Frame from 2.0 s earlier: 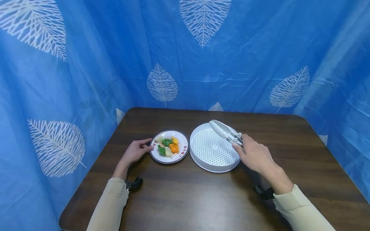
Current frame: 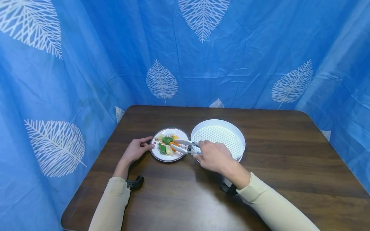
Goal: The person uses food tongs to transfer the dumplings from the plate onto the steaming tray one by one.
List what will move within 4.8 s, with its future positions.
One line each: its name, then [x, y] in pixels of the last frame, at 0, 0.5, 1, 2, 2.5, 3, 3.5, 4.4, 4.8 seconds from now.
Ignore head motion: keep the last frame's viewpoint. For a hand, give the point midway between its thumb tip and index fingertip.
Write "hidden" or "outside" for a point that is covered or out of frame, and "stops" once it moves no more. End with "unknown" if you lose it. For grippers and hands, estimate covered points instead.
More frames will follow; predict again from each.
metal food tongs: [193, 149] [191, 149] [192, 146] [215, 138] [223, 139] [223, 144] [223, 142] [206, 143] [198, 145]
orange dumpling: [174, 146] [174, 145] [171, 144] [190, 133] [197, 134] [199, 141] stops
right hand: [200, 154] [198, 155] [198, 152] [220, 144] [226, 143] [228, 149] [228, 146] [213, 149] [205, 152]

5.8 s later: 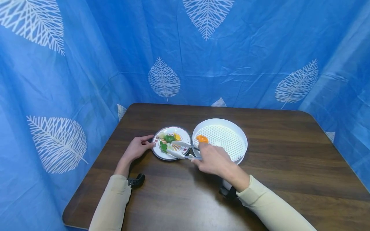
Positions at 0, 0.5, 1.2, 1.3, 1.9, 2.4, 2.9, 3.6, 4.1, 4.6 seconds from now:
metal food tongs: [190, 151] [190, 153] [193, 149] [194, 148] [206, 144] [217, 140] [224, 140] [227, 142] [227, 141] [216, 140]
white dumpling: [171, 148] [171, 148] [171, 143] [172, 141] [182, 136] [192, 130] [203, 129] [208, 132] stops
right hand: [197, 159] [197, 159] [200, 156] [201, 155] [211, 150] [223, 147] [231, 145] [234, 147] [233, 146] [222, 144]

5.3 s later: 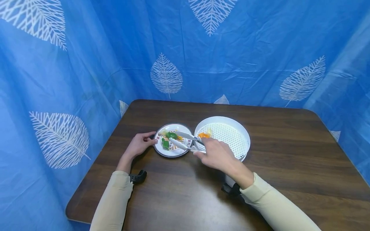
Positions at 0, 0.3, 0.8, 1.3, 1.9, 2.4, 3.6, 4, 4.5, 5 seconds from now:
metal food tongs: [193, 143] [189, 146] [184, 148] [184, 149] [191, 143] [208, 142] [228, 150] [227, 151] [227, 147] [213, 142]
green dumpling: [165, 144] [165, 144] [165, 143] [166, 144] [170, 135] [187, 131] [207, 141] [206, 143] [206, 146] [206, 146]
right hand: [199, 151] [195, 152] [189, 153] [189, 154] [197, 150] [212, 147] [233, 155] [233, 156] [233, 150] [218, 145]

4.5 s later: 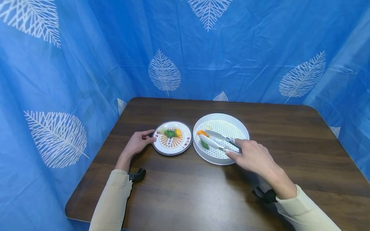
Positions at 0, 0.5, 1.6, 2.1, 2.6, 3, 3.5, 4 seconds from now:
metal food tongs: [225, 144] [212, 139] [196, 136] [194, 135] [192, 135] [192, 136] [193, 136] [195, 137]
right hand: [232, 148] [217, 143] [202, 142] stops

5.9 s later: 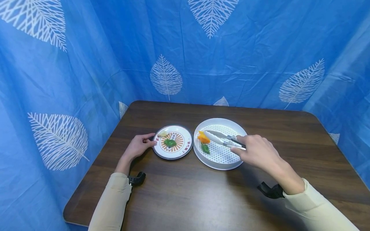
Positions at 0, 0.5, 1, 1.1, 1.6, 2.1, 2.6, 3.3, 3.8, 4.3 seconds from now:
metal food tongs: [229, 141] [237, 147] [241, 152] [241, 152] [241, 150] [230, 144] [212, 144] [197, 144] [190, 144] [190, 147]
yellow dumpling: [202, 135] [211, 142] [213, 147] [213, 147] [216, 147] [216, 147] [216, 147] hidden hidden hidden
right hand: [235, 145] [243, 150] [247, 155] [247, 155] [247, 153] [235, 147] [216, 147] [203, 149] [196, 149] [195, 151]

